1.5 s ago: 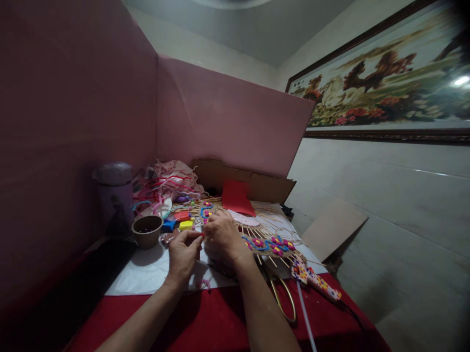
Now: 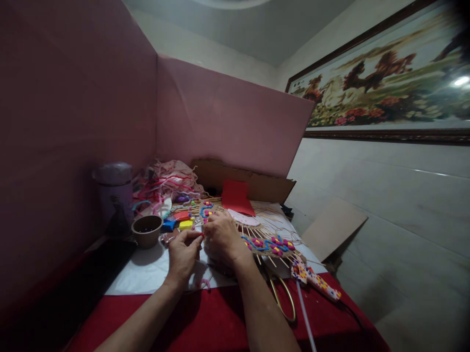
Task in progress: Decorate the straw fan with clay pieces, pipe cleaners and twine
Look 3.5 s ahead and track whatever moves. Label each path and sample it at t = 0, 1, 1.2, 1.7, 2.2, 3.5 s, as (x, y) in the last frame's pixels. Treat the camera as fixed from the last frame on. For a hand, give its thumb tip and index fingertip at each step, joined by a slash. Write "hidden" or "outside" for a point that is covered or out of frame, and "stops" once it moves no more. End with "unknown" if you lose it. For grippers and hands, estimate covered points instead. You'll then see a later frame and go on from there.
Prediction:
left hand: (205, 235)/(202, 237) (206, 235)/(202, 237) (206, 236)/(202, 237) (206, 235)/(202, 236) (206, 233)/(199, 234) (190, 229)/(189, 240)

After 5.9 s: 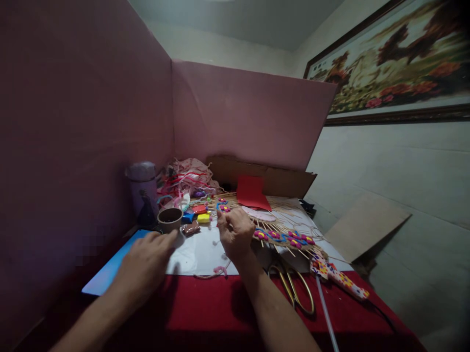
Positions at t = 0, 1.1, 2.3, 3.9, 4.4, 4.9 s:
left hand: (173, 246)/(188, 231) (218, 342)/(227, 335) (216, 217)/(219, 220) (219, 221)/(223, 216) (220, 221)/(225, 217) (220, 218)/(222, 222)
right hand: (220, 213)/(224, 226) (136, 285)/(120, 284) (232, 214)/(229, 216) unknown

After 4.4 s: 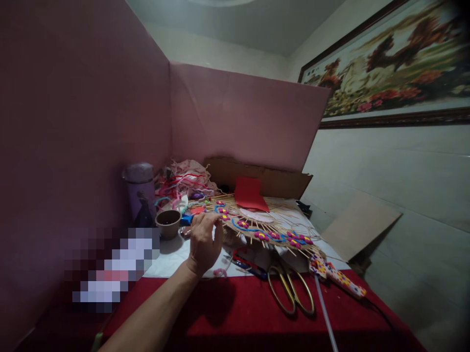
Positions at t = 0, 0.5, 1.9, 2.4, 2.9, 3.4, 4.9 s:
straw fan with clay flowers: (256, 224) (256, 224) (247, 212) (244, 210) (246, 213) stops
floral hot glue gun: (333, 275) (333, 275) (333, 275) (333, 275) (333, 275) (327, 260) (341, 243)
small pink bead: hidden hidden hidden hidden hidden (208, 214) (233, 225)
left hand: (219, 223)/(225, 219) (220, 220)/(222, 223) (216, 211)/(215, 211) (215, 211)/(213, 211) (209, 221)/(209, 219) (206, 216)/(205, 212) (233, 222)/(231, 219)

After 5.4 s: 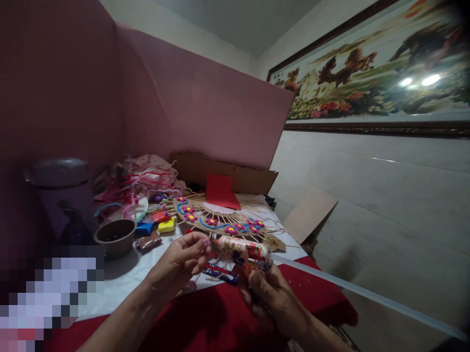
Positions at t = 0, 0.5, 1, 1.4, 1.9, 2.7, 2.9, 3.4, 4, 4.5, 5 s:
floral hot glue gun: (244, 253) (240, 254) (240, 253) (239, 253) (243, 243) (297, 250) (289, 253) (295, 257) stops
small pink bead: (207, 242) (206, 243) (207, 243) (208, 243) (207, 242) (203, 236) (193, 230) (170, 223) (169, 228) (169, 226) (173, 229)
left hand: (209, 242)/(208, 244) (208, 240)/(206, 244) (209, 240)/(207, 243) (209, 241)/(207, 244) (208, 241)/(208, 244) (205, 239)/(205, 240) (196, 233)/(194, 231) (177, 223)/(171, 223) (175, 225)/(170, 228) (175, 224)/(171, 228) (178, 227)/(175, 229)
right hand: (250, 271)/(248, 300) (239, 268)/(243, 296) (239, 267)/(243, 295) (238, 265)/(241, 291) (247, 253)/(235, 276) (299, 257)/(294, 248) (294, 259)/(287, 247) (234, 233)/(233, 233) (194, 250)/(198, 231) (204, 238)/(199, 231) (205, 234)/(199, 232)

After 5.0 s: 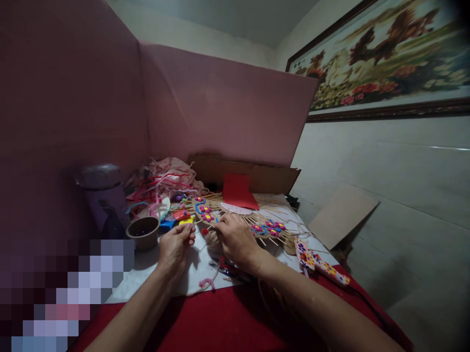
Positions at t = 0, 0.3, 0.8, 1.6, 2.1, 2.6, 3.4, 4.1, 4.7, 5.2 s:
right hand: (222, 233)/(215, 231) (221, 233)/(215, 231) (220, 233)/(215, 230) (219, 233)/(215, 230) (218, 232)/(215, 231) (216, 233)/(215, 231) (211, 221)/(214, 221) (200, 220)/(200, 222) stops

